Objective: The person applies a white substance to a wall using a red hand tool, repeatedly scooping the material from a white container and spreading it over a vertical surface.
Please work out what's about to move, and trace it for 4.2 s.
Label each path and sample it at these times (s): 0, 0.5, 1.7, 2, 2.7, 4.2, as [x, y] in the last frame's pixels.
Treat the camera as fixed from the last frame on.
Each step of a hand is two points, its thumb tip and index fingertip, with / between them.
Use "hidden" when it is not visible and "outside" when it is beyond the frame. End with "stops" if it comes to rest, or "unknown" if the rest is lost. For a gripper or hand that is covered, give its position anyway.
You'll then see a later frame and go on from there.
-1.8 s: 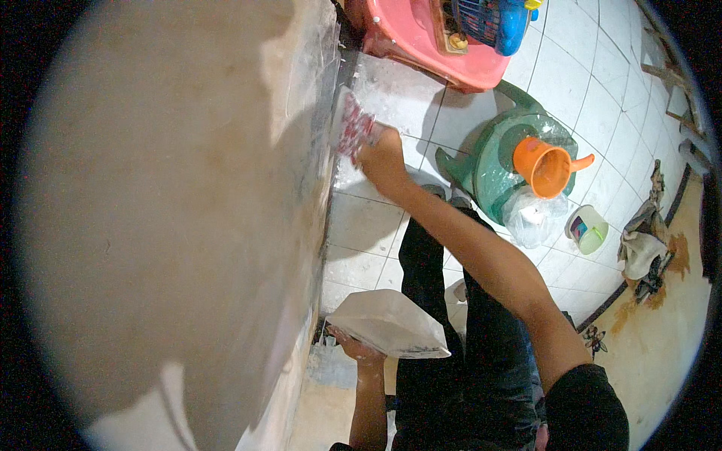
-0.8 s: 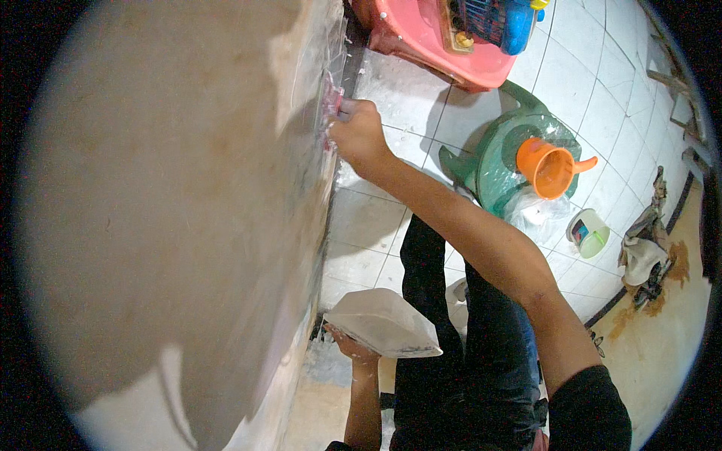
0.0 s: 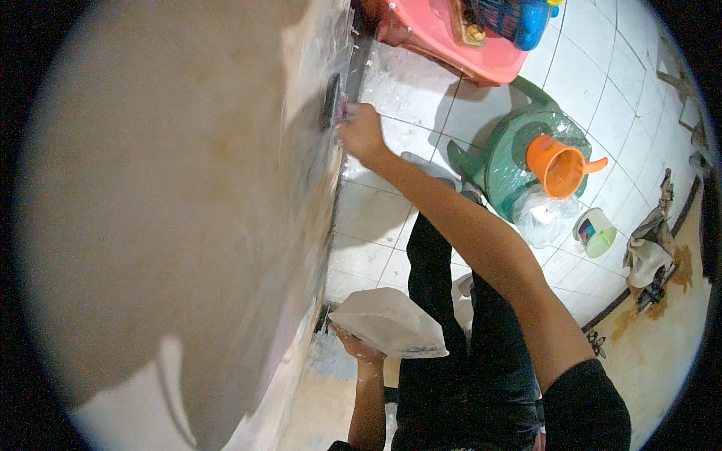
red putty scraper: [342, 109] [279, 200] [285, 223] [260, 288] [322, 83] [331, 54]
white rectangular plastic container: [389, 324] [396, 332] [401, 345] [425, 362] [406, 337] [411, 330]
left hand: [360, 331]/[336, 310] [374, 332]/[346, 317] [347, 350]/[357, 323] [357, 346]/[373, 322] [362, 347]/[361, 321] [356, 331]/[379, 305]
right hand: [342, 122]/[339, 123] [283, 223]/[289, 231] [290, 252]/[294, 258] [284, 321]/[286, 319] [316, 100]/[317, 100] [346, 144]/[334, 107]

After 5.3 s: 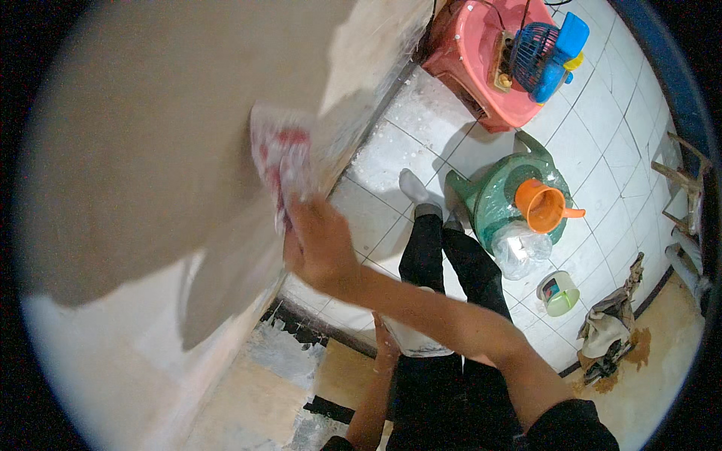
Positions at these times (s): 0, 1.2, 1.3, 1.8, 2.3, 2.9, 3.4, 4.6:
red putty scraper: [283, 158] [282, 231] [286, 238] [346, 165] [332, 211] [426, 61] [445, 60] [360, 150]
white rectangular plastic container: hidden [401, 308] [403, 309] [365, 318] [351, 327] [396, 294] [408, 287] [370, 302]
right hand: [297, 231]/[286, 193] [288, 254]/[288, 255] [315, 268]/[311, 265] [350, 169]/[347, 167] [349, 226]/[344, 221] [422, 62]/[418, 59] [436, 69]/[434, 61] [370, 151]/[368, 146]

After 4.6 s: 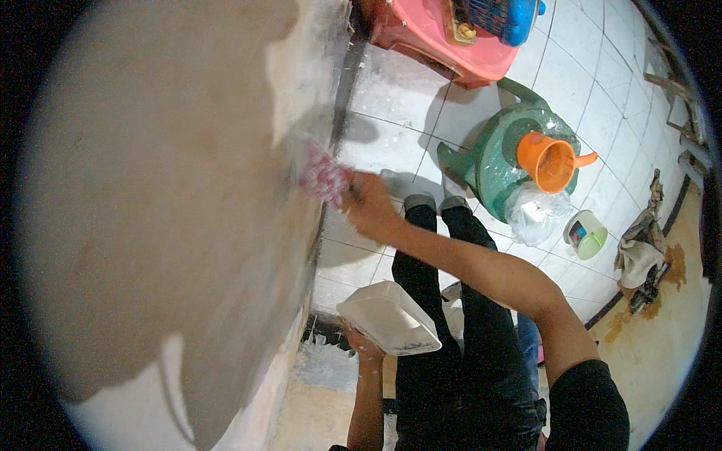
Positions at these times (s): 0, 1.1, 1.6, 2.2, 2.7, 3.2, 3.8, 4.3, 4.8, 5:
red putty scraper: [323, 176] [341, 116] [333, 200] [471, 203] [486, 284] [463, 359] outside outside outside outside
white rectangular plastic container: [389, 319] [389, 323] [393, 332] [419, 332] [430, 346] [417, 371] [404, 381] [406, 376] [407, 377] [406, 390]
left hand: [337, 329]/[347, 301] [348, 329]/[350, 308] [347, 344]/[354, 317] [408, 337]/[384, 326] [389, 360]/[400, 333] [383, 380]/[389, 358] [384, 388]/[385, 377] [385, 386]/[385, 372] [387, 386]/[386, 375] [388, 399]/[387, 387]
right hand: [334, 174]/[331, 167] [341, 134]/[337, 129] [343, 221]/[340, 221] [500, 222]/[495, 196] [510, 297]/[502, 271] [490, 371]/[481, 359] outside outside outside outside

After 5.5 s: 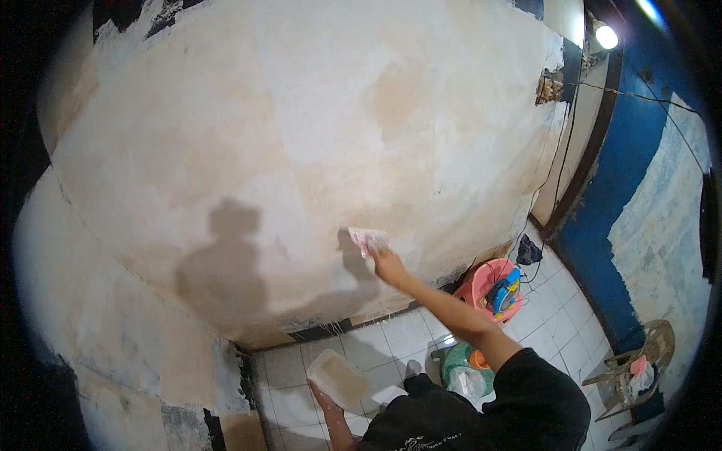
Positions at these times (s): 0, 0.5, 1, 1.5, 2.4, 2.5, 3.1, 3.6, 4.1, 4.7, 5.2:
red putty scraper: [369, 241] [427, 267] [361, 109] [431, 82] [413, 337] [415, 328] [401, 331] [440, 287] [461, 252] [467, 262] [464, 263]
white rectangular plastic container: [338, 379] [351, 388] [343, 394] [332, 410] [358, 377] [371, 365] [390, 349] [420, 305] [444, 276] [440, 264] [435, 272]
left hand: [308, 382]/[322, 369] [319, 386]/[332, 374] [310, 399]/[320, 383] [299, 416]/[311, 397] [321, 378]/[339, 363] [331, 370]/[350, 351] [359, 345]/[380, 331] [394, 296]/[413, 286] [421, 262]/[438, 257] [416, 254]/[430, 254] [414, 260]/[429, 258]
right hand: [380, 262]/[371, 244] [443, 264]/[436, 261] [362, 135]/[358, 114] [418, 115]/[423, 94] [427, 323]/[422, 319] [428, 317]/[423, 314] [410, 331]/[410, 325] [449, 283]/[448, 278] [469, 251]/[472, 250] [479, 260]/[474, 258] [475, 266]/[472, 261]

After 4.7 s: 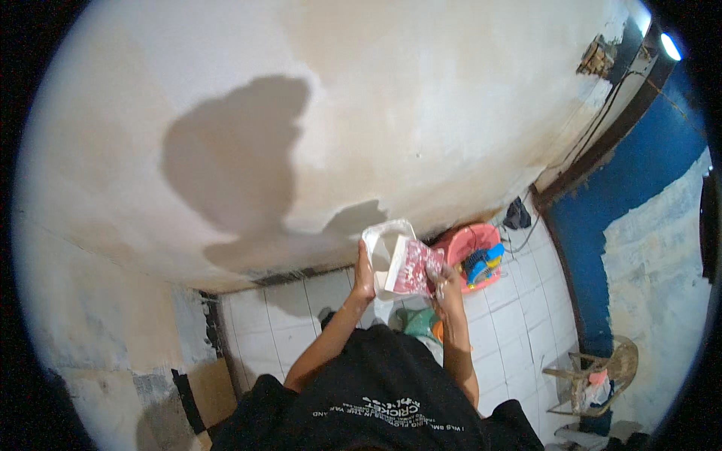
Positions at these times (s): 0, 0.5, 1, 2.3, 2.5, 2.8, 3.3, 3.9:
red putty scraper: [414, 267] [411, 267] [411, 263] outside [410, 46] [513, 25] [423, 85] [379, 90]
white rectangular plastic container: [387, 256] [383, 262] [386, 269] [385, 270] [383, 269] [377, 269] stops
right hand: [428, 268]/[425, 263] [424, 273]/[421, 265] [429, 267]/[424, 260] [506, 19]/[512, 3] [412, 73]/[416, 59] [501, 63]/[508, 43] [431, 117]/[430, 95] [387, 119]/[386, 94]

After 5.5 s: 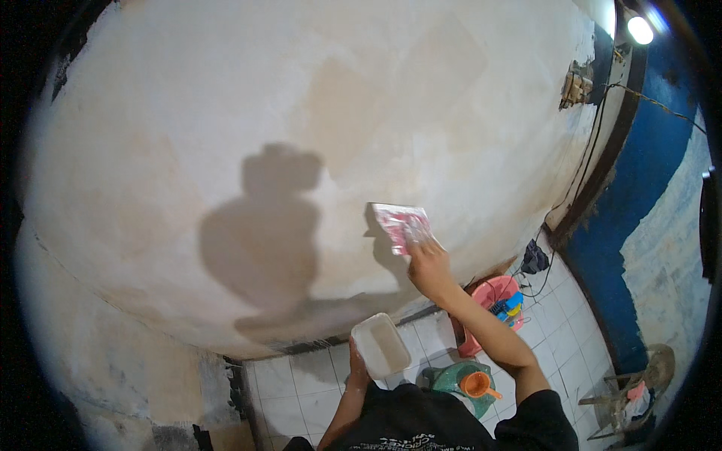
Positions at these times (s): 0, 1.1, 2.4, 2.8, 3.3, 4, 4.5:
red putty scraper: [403, 227] [430, 323] [449, 329] [466, 345] [463, 340] [462, 335] [469, 323]
white rectangular plastic container: [380, 346] [424, 323] [429, 334] [442, 335] [440, 325] [436, 324] [430, 329]
left hand: [353, 337]/[369, 329] [397, 314]/[421, 305] [410, 320]/[433, 315] [424, 322]/[445, 321] [418, 314]/[437, 311] [415, 316]/[439, 313] [420, 310]/[440, 304]
right hand: [419, 257]/[411, 236] [440, 328]/[441, 311] [460, 336]/[465, 333] [473, 348]/[473, 341] [470, 351]/[468, 346] [468, 344]/[469, 338] [479, 334]/[477, 327]

